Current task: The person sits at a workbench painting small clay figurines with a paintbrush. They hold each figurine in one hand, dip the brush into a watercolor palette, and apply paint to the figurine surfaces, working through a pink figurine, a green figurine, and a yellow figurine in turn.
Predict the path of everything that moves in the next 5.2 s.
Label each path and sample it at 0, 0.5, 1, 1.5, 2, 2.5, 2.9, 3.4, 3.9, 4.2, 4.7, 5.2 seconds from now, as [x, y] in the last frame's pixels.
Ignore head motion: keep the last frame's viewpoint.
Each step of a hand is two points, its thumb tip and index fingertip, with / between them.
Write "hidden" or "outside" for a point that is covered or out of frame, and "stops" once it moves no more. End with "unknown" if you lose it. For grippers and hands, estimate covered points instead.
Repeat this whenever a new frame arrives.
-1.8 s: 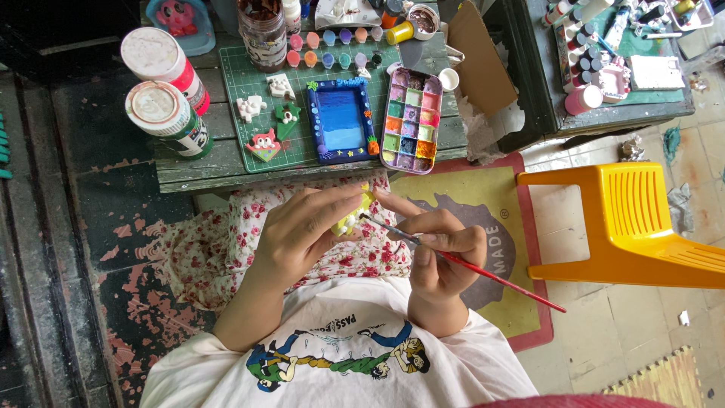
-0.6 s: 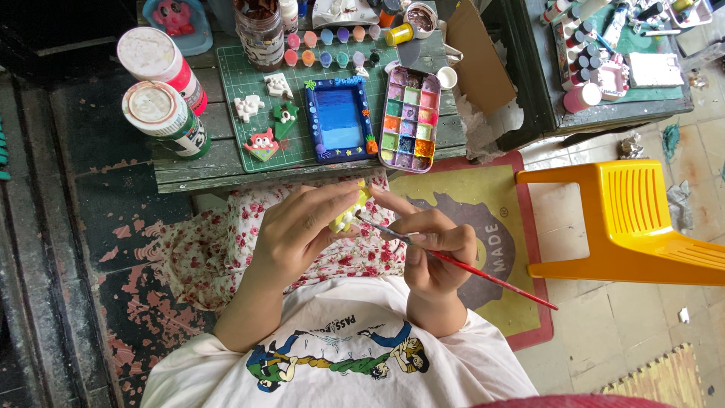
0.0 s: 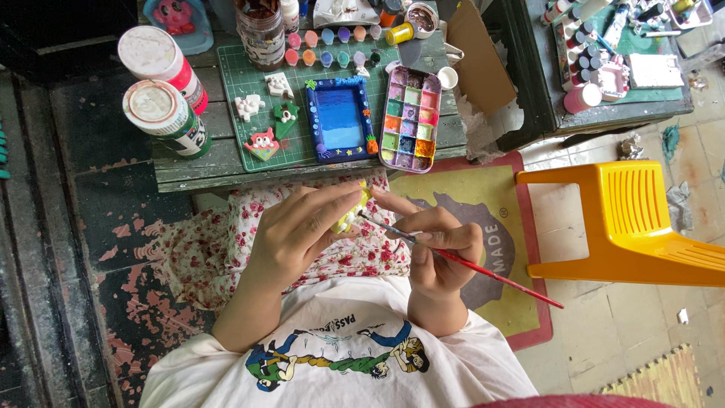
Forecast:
left hand: [356, 236]/[356, 191] [353, 238]/[357, 192] [353, 237]/[357, 192] [351, 237]/[356, 192] [353, 237]/[355, 190] [353, 234]/[355, 189] [354, 234]/[352, 188] [353, 232]/[351, 187] [354, 233]/[349, 184] [356, 241]/[343, 183] stops
right hand: [422, 243]/[433, 235] [423, 239]/[432, 236] [419, 241]/[429, 238] [419, 238]/[430, 237] [422, 239]/[432, 237] [419, 241]/[429, 238] [416, 240]/[429, 238] [418, 238]/[431, 236] [416, 236]/[429, 236] [429, 241]/[438, 238] [406, 237]/[425, 236] [410, 235]/[426, 234]

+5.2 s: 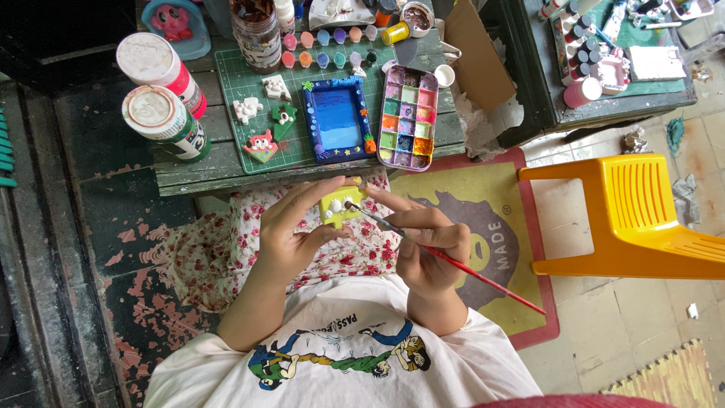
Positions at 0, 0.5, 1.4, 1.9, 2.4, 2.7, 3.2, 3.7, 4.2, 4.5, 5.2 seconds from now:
yellow clay figurine: [341, 205] [341, 205] [341, 205] [344, 207] [344, 207] [345, 206] [345, 203] [345, 201] [336, 149] [371, 145] [394, 160]
red-handled paintbrush: [449, 258] [448, 260] [449, 260] [453, 259] [452, 259] [467, 251] [433, 274] [434, 274] [506, 138] [464, 76] [457, 69]
left hand: [352, 233]/[336, 178] [353, 234]/[337, 178] [353, 233]/[339, 178] [354, 232]/[344, 180] [354, 233]/[345, 179] [355, 230]/[342, 182] [357, 224]/[345, 185] [356, 222]/[344, 182] [344, 167]/[335, 133] [377, 160]/[377, 132] [390, 175]/[400, 146]
right hand: [406, 231]/[422, 231] [405, 233]/[421, 232] [404, 232]/[420, 231] [408, 233]/[422, 231] [404, 233]/[422, 232] [434, 234]/[444, 228] [388, 239]/[403, 243] [392, 239]/[408, 244] [486, 119]/[481, 116] [444, 70]/[448, 66] [436, 75]/[441, 69]

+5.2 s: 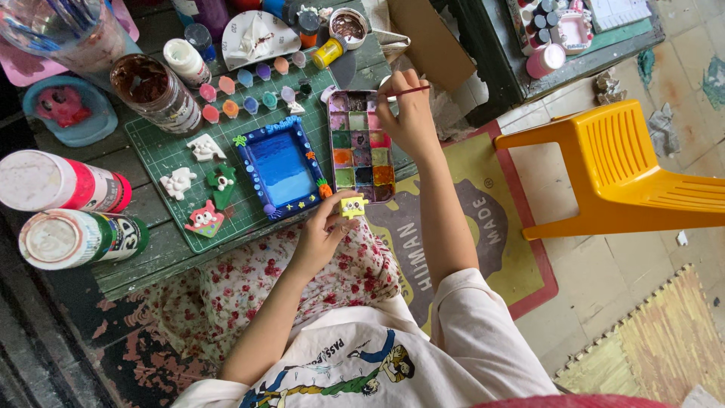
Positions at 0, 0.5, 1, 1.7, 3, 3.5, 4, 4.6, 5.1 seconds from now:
yellow clay figurine: [352, 206] [354, 205] [353, 206] [315, 280] [298, 334] stops
red-handled paintbrush: [400, 93] [396, 93] [388, 94] [438, 333] outside outside outside outside outside
left hand: [351, 223]/[355, 192] [355, 220]/[357, 191] [355, 220]/[360, 189] [332, 300]/[311, 271] [316, 343]/[291, 331] [310, 334]/[289, 330] [308, 332]/[288, 331] [296, 329]/[291, 337] [299, 329]/[291, 338]
right hand: [378, 103]/[382, 97] [374, 102]/[377, 98] [368, 101]/[370, 96] [416, 324]/[422, 310] [355, 400]/[377, 406] [355, 396]/[377, 406] [354, 394]/[376, 405] [361, 401]/[383, 398] [360, 397]/[381, 401]

